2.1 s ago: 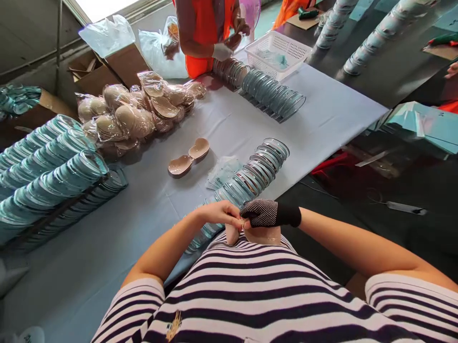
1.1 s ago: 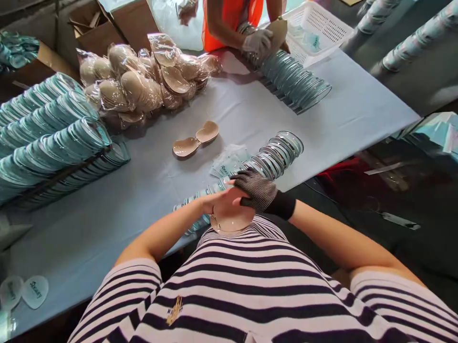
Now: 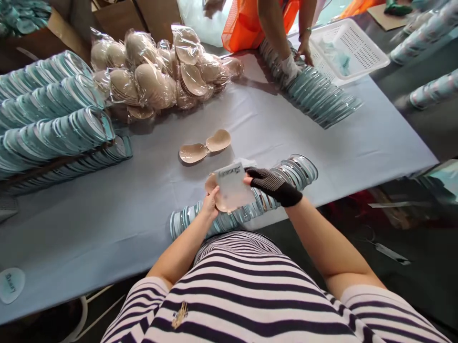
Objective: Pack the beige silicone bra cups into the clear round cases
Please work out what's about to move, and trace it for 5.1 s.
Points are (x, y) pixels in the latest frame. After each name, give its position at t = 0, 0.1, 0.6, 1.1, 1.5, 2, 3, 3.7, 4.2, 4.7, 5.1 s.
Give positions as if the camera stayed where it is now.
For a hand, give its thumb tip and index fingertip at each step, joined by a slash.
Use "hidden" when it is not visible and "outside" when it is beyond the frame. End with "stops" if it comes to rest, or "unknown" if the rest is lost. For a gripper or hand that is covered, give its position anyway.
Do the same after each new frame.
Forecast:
beige silicone bra cup pair: (225, 200) (224, 196) (236, 191) (267, 182) (264, 217) (252, 207) (255, 208) hidden hidden hidden hidden
small white printed sachet: (234, 185) (234, 197) (234, 191) (260, 184) hidden hidden hidden hidden hidden hidden hidden
right hand: (242, 177)/(242, 181) (242, 192)/(239, 192) (253, 213)/(252, 187) unknown

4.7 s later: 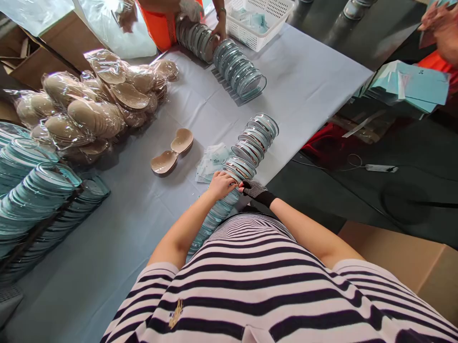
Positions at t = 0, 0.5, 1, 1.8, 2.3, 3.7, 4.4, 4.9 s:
beige silicone bra cup pair: (172, 152) (172, 152) (172, 149) (194, 151) (213, 220) (230, 230) (240, 224) (226, 216)
left hand: (236, 185)/(234, 186) (237, 187)/(234, 186) (180, 152)/(176, 146) (183, 149)/(188, 150) (213, 201)/(215, 208) (230, 215)/(232, 221) (233, 218)/(232, 222) (229, 204)/(232, 206)
right hand: (240, 188)/(237, 189) (239, 188)/(239, 185) (232, 166)/(232, 170) (210, 160)/(206, 147) unknown

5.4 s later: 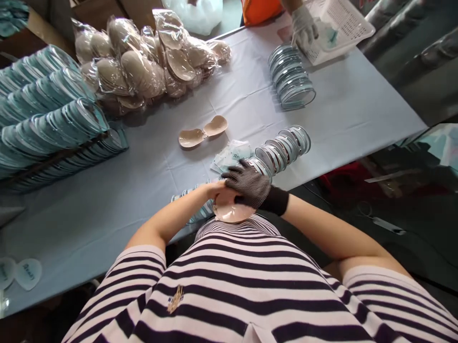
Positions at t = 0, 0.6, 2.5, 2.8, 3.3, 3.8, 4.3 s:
beige silicone bra cup pair: (233, 206) (225, 193) hidden (259, 189) (253, 199) (252, 196) (253, 186)
left hand: (232, 180)/(234, 189) (228, 182)/(230, 179) (247, 178)/(246, 169) (242, 185)/(247, 180) (243, 190)/(246, 186) (244, 188)/(249, 181) (248, 193)/(251, 184)
right hand: (231, 199)/(224, 187) (248, 152)/(242, 141) unknown

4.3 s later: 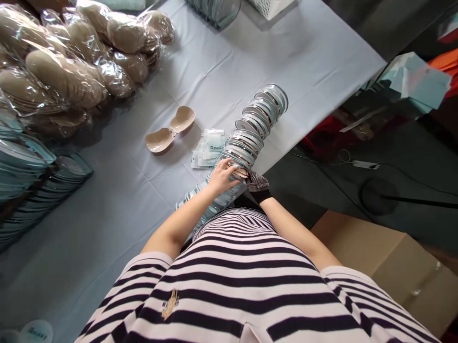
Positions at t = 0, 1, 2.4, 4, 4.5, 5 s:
beige silicone bra cup pair: (170, 130) (170, 130) (171, 129) (222, 215) (232, 211) (244, 211)
left hand: (237, 181)/(237, 170) (236, 184)/(238, 177) (194, 171)/(189, 158) (224, 204)/(221, 209) (230, 202)/(230, 207) (240, 205)/(228, 209)
right hand: (248, 177)/(247, 176) (242, 177)/(241, 179) (183, 118)/(186, 121) unknown

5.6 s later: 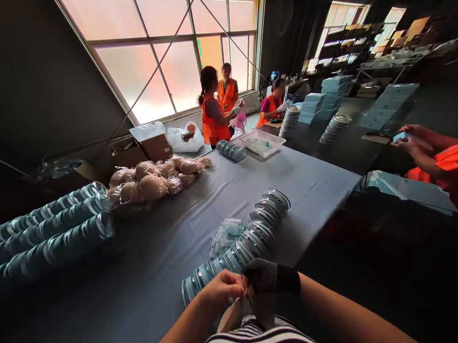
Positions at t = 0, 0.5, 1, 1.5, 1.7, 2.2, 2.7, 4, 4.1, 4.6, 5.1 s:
beige silicone bra cup pair: (247, 311) (240, 307) (234, 304) (228, 294) (223, 287) (211, 270) (217, 260) (231, 302) (230, 301) (227, 296) (237, 300)
small white printed sachet: hidden hidden hidden hidden (229, 229) (228, 229) (217, 241) (235, 293) (234, 296) (224, 288) (235, 302)

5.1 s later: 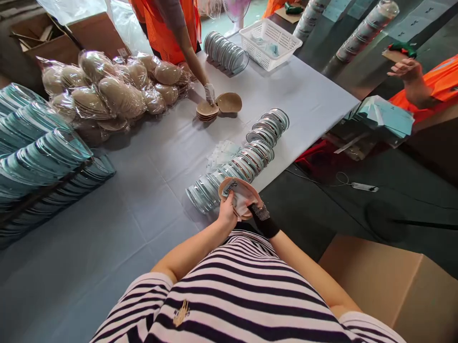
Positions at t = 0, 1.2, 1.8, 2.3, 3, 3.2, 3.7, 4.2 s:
beige silicone bra cup pair: (239, 196) (244, 194) (241, 186) (239, 183) hidden hidden hidden hidden
left hand: (231, 191)/(230, 188) (234, 185)/(237, 179) (235, 188)/(240, 180) (236, 184)/(237, 174) (236, 187)/(237, 178) (236, 187)/(237, 180) (236, 187)/(236, 182) (237, 188)/(233, 184)
right hand: (243, 201)/(242, 192) (251, 201)/(253, 190) (247, 189)/(248, 185) (245, 188)/(245, 188) (242, 186)/(240, 186) stops

